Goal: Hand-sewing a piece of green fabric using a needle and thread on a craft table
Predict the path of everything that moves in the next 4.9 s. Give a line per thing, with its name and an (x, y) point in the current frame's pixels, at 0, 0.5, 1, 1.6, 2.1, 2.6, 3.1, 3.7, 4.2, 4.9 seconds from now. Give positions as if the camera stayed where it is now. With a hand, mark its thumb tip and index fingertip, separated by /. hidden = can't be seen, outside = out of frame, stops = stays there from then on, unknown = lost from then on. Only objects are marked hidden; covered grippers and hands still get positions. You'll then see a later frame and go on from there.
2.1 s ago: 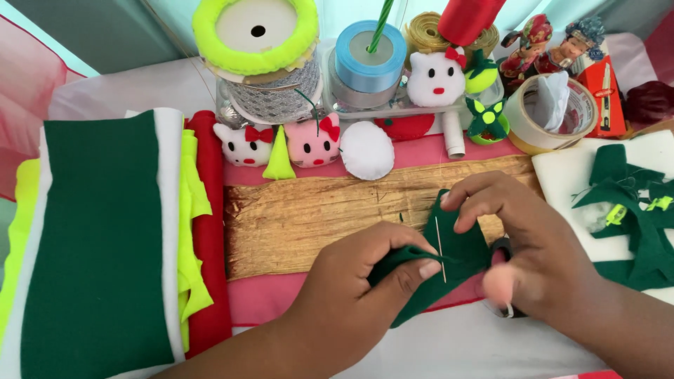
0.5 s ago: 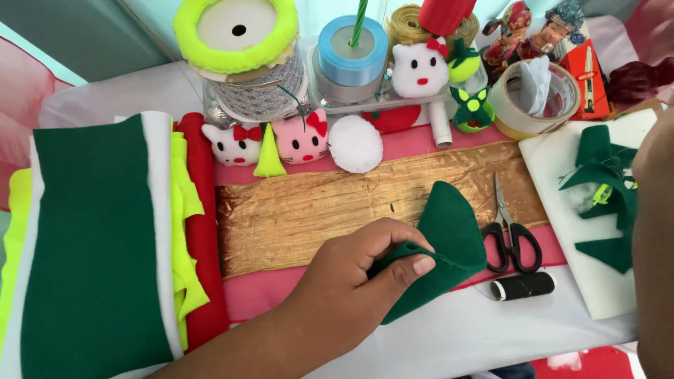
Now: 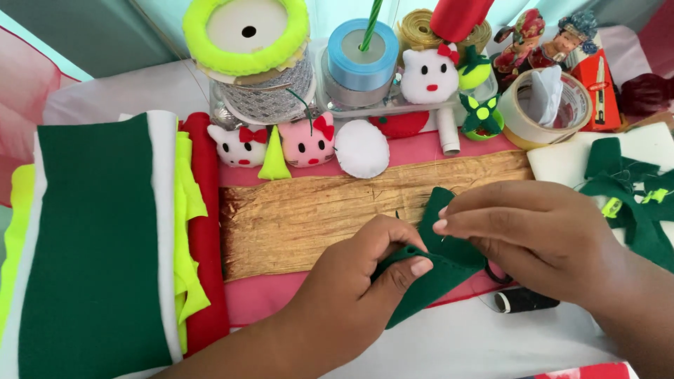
folded dark green felt piece: (440, 261) (441, 263) (439, 264) (438, 264) (436, 262) (436, 262) (434, 262) (429, 265) (425, 264) (442, 252)
sewing needle with dark thread: (444, 234) (438, 256) (439, 258) (436, 255) (434, 253) hidden hidden hidden (418, 275) hidden
left hand: (422, 260)/(420, 256) (426, 264)/(426, 254) (424, 261)/(425, 256) (424, 259)/(422, 255) (420, 256)/(419, 256) (423, 255)/(420, 255) (422, 254)/(419, 254) (423, 252)/(420, 254) (423, 248)/(424, 243) (420, 261)/(419, 259)
right hand: (475, 227)/(444, 227) (472, 246)/(436, 247) (468, 249)/(436, 247) (468, 254)/(435, 249) (471, 247)/(433, 242) (468, 254)/(434, 246) (465, 251)/(434, 246) (460, 250)/(432, 246) (440, 282)/(422, 255) (670, 142)/(644, 109)

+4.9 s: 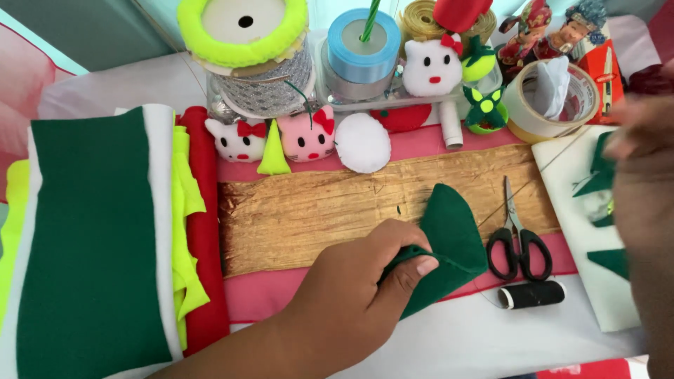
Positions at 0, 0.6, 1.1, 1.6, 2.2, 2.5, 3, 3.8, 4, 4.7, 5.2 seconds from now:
folded dark green felt piece: (444, 251) (442, 243) (431, 246) (424, 251) (430, 252) (431, 252) (434, 246) (432, 241) (424, 237) (431, 248) (439, 251)
left hand: (422, 260)/(421, 258) (425, 253)/(423, 249) (413, 238)/(410, 239) (413, 237)/(404, 248) (423, 245)/(417, 251) (424, 246)/(416, 253) (425, 250)/(421, 252) (420, 265)/(423, 250) (408, 244)/(410, 230) (424, 251)/(421, 246) (431, 262)/(430, 254)

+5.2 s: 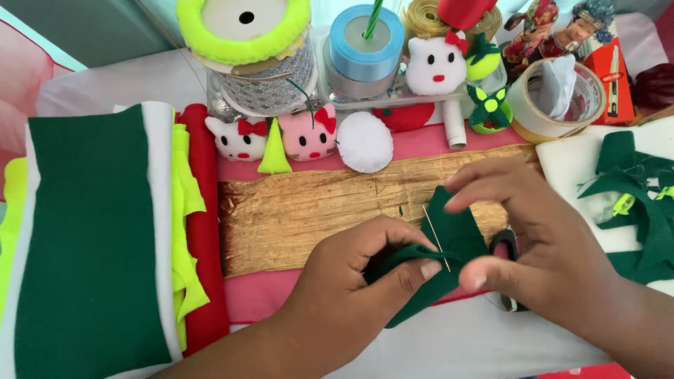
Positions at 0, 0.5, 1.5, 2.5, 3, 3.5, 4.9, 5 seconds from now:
folded dark green felt piece: (442, 255) (442, 268) (448, 267) (441, 261) stops
sewing needle with dark thread: (436, 238) (480, 230) hidden (444, 241) stops
left hand: (434, 266)/(434, 257) (440, 275)/(439, 269) (432, 264)/(432, 260) (425, 246)/(437, 240) (423, 246)/(441, 242) (424, 246)/(442, 242) (423, 244)/(437, 238) (423, 245)/(436, 239)
right hand: (462, 279)/(458, 207) (484, 217)/(486, 220) unknown

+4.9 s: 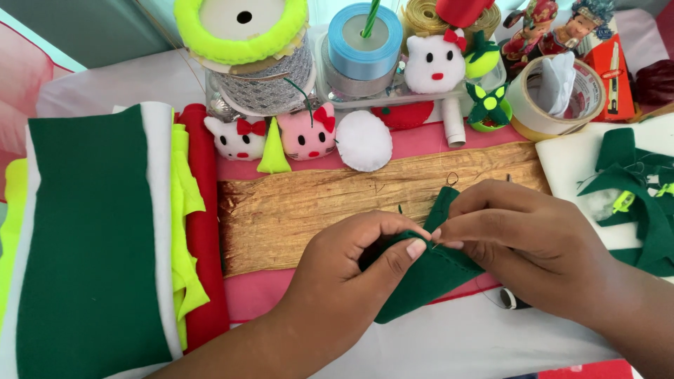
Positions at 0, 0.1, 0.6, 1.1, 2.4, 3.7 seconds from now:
sewing needle with dark thread: (437, 243) (437, 243) (450, 229) (449, 230) (443, 238) (428, 229)
right hand: (464, 237)/(438, 236) (464, 237)/(439, 235) (468, 225)/(446, 228) (468, 230)/(445, 230) (464, 232)/(444, 232) (459, 223)/(439, 196)

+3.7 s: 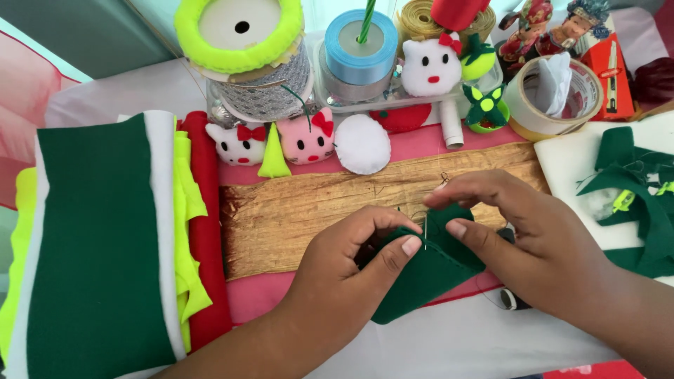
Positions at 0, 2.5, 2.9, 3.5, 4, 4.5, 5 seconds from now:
folded dark green felt piece: (430, 261) (416, 245) (430, 252) stops
sewing needle with dark thread: (425, 230) hidden hidden (438, 239) stops
left hand: (410, 241)/(417, 236) (383, 207)/(385, 216) (403, 224)/(401, 225) (418, 242)/(412, 235) (419, 246)/(416, 235) stops

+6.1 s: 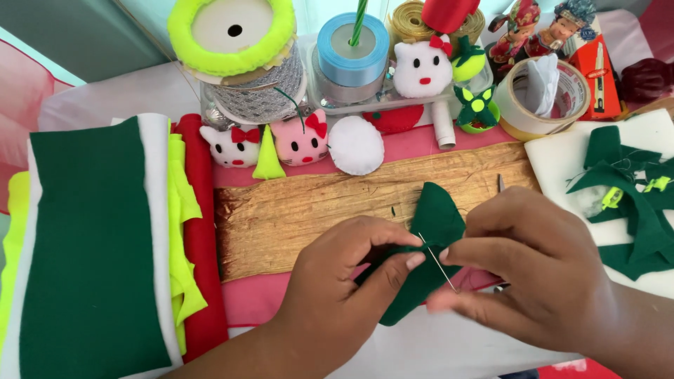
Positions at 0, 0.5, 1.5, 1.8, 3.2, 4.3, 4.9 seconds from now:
folded dark green felt piece: (425, 251) (431, 253) (443, 259) (440, 267) (440, 267) (433, 264) (435, 264)
sewing needle with dark thread: (437, 261) (433, 251) (526, 163) (620, 97) hidden hidden (438, 251)
left hand: (412, 254)/(415, 240) (426, 271)/(427, 258) (415, 266)/(426, 257) (414, 269)/(422, 259) (416, 268)/(423, 260) (415, 260)/(424, 250) (417, 259)/(427, 248)
right hand: (436, 314)/(448, 255) (438, 314)/(448, 227) (525, 166)/(534, 165) (637, 75)/(625, 82) unknown

